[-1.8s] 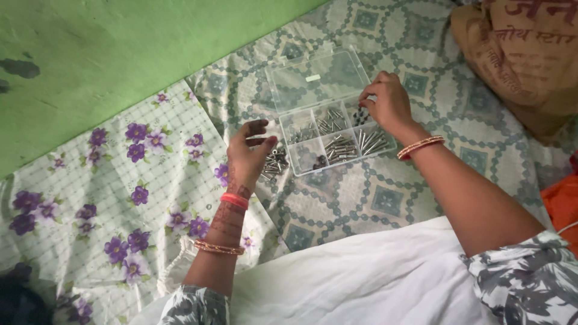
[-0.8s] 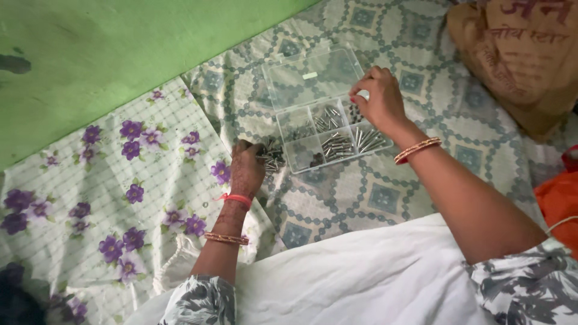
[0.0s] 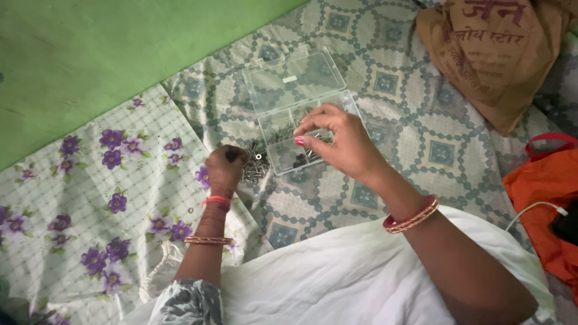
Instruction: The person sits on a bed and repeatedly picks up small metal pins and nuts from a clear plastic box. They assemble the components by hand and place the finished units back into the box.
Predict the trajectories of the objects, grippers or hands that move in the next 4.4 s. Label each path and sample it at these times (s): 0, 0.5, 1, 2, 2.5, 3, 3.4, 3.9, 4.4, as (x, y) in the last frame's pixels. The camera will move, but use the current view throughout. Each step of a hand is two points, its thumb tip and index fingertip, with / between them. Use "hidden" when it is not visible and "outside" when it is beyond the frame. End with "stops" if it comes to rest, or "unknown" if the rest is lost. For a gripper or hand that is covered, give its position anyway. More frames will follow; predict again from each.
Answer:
left hand: (244, 156)/(241, 152) (231, 147)/(238, 140) (231, 138)/(241, 131) (275, 127)/(285, 124) (280, 128)/(283, 126) (279, 127)/(278, 122) stops
right hand: (297, 140)/(298, 134) (294, 148)/(293, 144) (292, 151)/(289, 144) (297, 116)/(298, 113) (289, 122)/(290, 115) (289, 124)/(288, 119) stops

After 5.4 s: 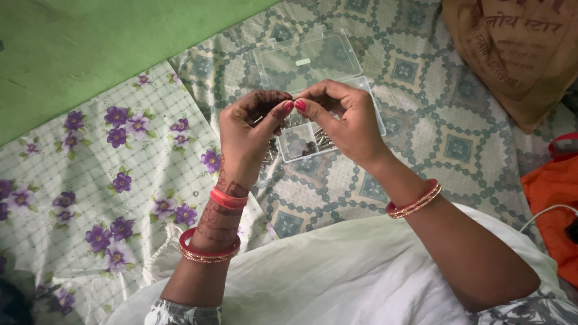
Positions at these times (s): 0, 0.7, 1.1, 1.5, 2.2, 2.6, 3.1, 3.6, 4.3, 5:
small metal screw with nut: (294, 99) (300, 90) (363, 85) (361, 95) hidden hidden hidden hidden hidden hidden
small metal screw with nut: hidden hidden hidden hidden hidden (304, 98) (296, 98) stops
right hand: (300, 106)/(298, 99) (310, 94)/(310, 92) (367, 83)/(370, 77) (363, 92)/(365, 91) (347, 63)/(349, 58) (313, 98)/(303, 98) (302, 97)/(305, 93) (299, 97)/(295, 95) stops

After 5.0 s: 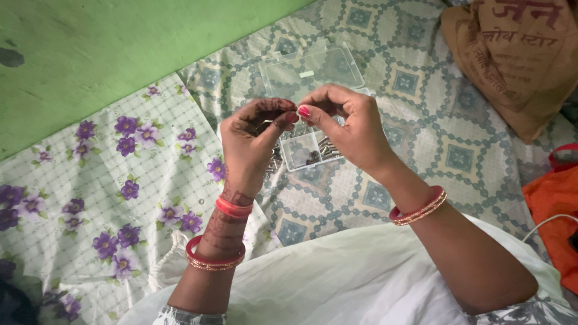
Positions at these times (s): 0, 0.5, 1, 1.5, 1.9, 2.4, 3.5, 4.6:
small metal screw with nut: (297, 111) (296, 108) (294, 105) (295, 105) (313, 93) (351, 115) hidden hidden
left hand: (290, 117)/(289, 107) (287, 112)/(288, 106) (285, 111)/(286, 103) (286, 112)/(287, 105) (292, 117)/(286, 103) (274, 174)/(251, 143) (275, 157)/(271, 148) (268, 156)/(271, 154)
right hand: (303, 111)/(301, 107) (303, 113)/(304, 106) (302, 112)/(302, 106) (303, 110)/(300, 104) (320, 93)/(320, 91) (354, 114)/(355, 109) (346, 107)/(348, 100) (332, 126)/(332, 118)

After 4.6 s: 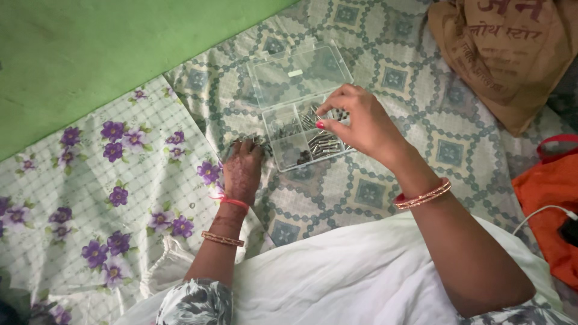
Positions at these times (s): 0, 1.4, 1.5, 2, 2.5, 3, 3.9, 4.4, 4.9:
small metal screw with nut: hidden (290, 112) (290, 111) (289, 110) (289, 111) (289, 109) (362, 104) (359, 113) hidden
left hand: (259, 157)/(261, 154) (284, 117)/(283, 106) (283, 116)/(283, 106) (282, 116)/(282, 105) (282, 116)/(281, 105) (282, 118)/(281, 106) (279, 129)/(273, 115) (257, 145)/(253, 137) (249, 160)/(239, 142)
right hand: (321, 124)/(321, 116) (296, 116)/(293, 109) (297, 113)/(294, 111) (295, 114)/(294, 109) (294, 114)/(292, 109) (296, 113)/(292, 110) (363, 102)/(365, 99) (366, 111)/(365, 112) (356, 97)/(358, 93)

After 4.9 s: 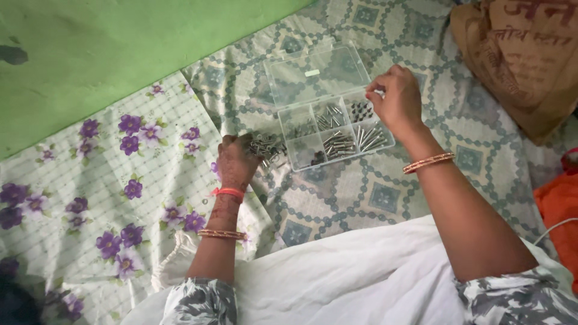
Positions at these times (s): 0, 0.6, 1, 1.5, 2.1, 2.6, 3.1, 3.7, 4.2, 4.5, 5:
small metal screw with nut: hidden hidden (283, 135) (305, 125) (319, 105) (311, 114) (307, 118) stops
left hand: (260, 156)/(251, 138) (270, 153)/(272, 151) (277, 128)/(278, 128) (229, 103)/(308, 99) (224, 103)/(313, 98) (286, 116)/(308, 116) (299, 121)/(302, 114) stops
right hand: (369, 96)/(371, 92) (333, 114)/(333, 110) (327, 129)/(325, 124) (310, 128)/(309, 121) (327, 106)/(322, 98) (318, 114)/(315, 109) (313, 118)/(310, 116) (311, 118)/(309, 113) stops

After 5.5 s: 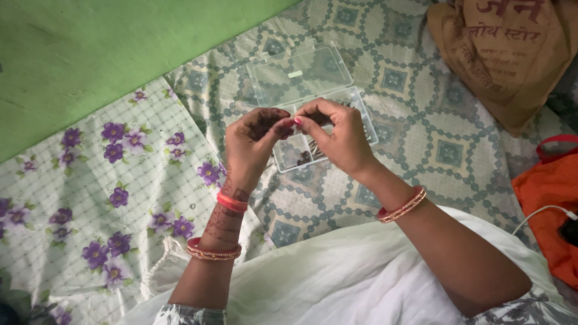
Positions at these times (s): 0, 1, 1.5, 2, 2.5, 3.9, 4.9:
small metal screw with nut: (294, 118) (338, 101) hidden hidden hidden hidden hidden
left hand: (285, 121)/(286, 116) (262, 127)/(263, 122) (237, 144)/(237, 139) (238, 153)/(239, 139) (269, 160)/(271, 151) (250, 153)/(246, 152) (266, 140)/(260, 135)
right hand: (297, 121)/(297, 117) (340, 99)/(344, 95) (342, 109)/(342, 107) (340, 100)/(341, 98) (315, 130)/(318, 121) (308, 136)/(310, 128) (299, 140)/(299, 129)

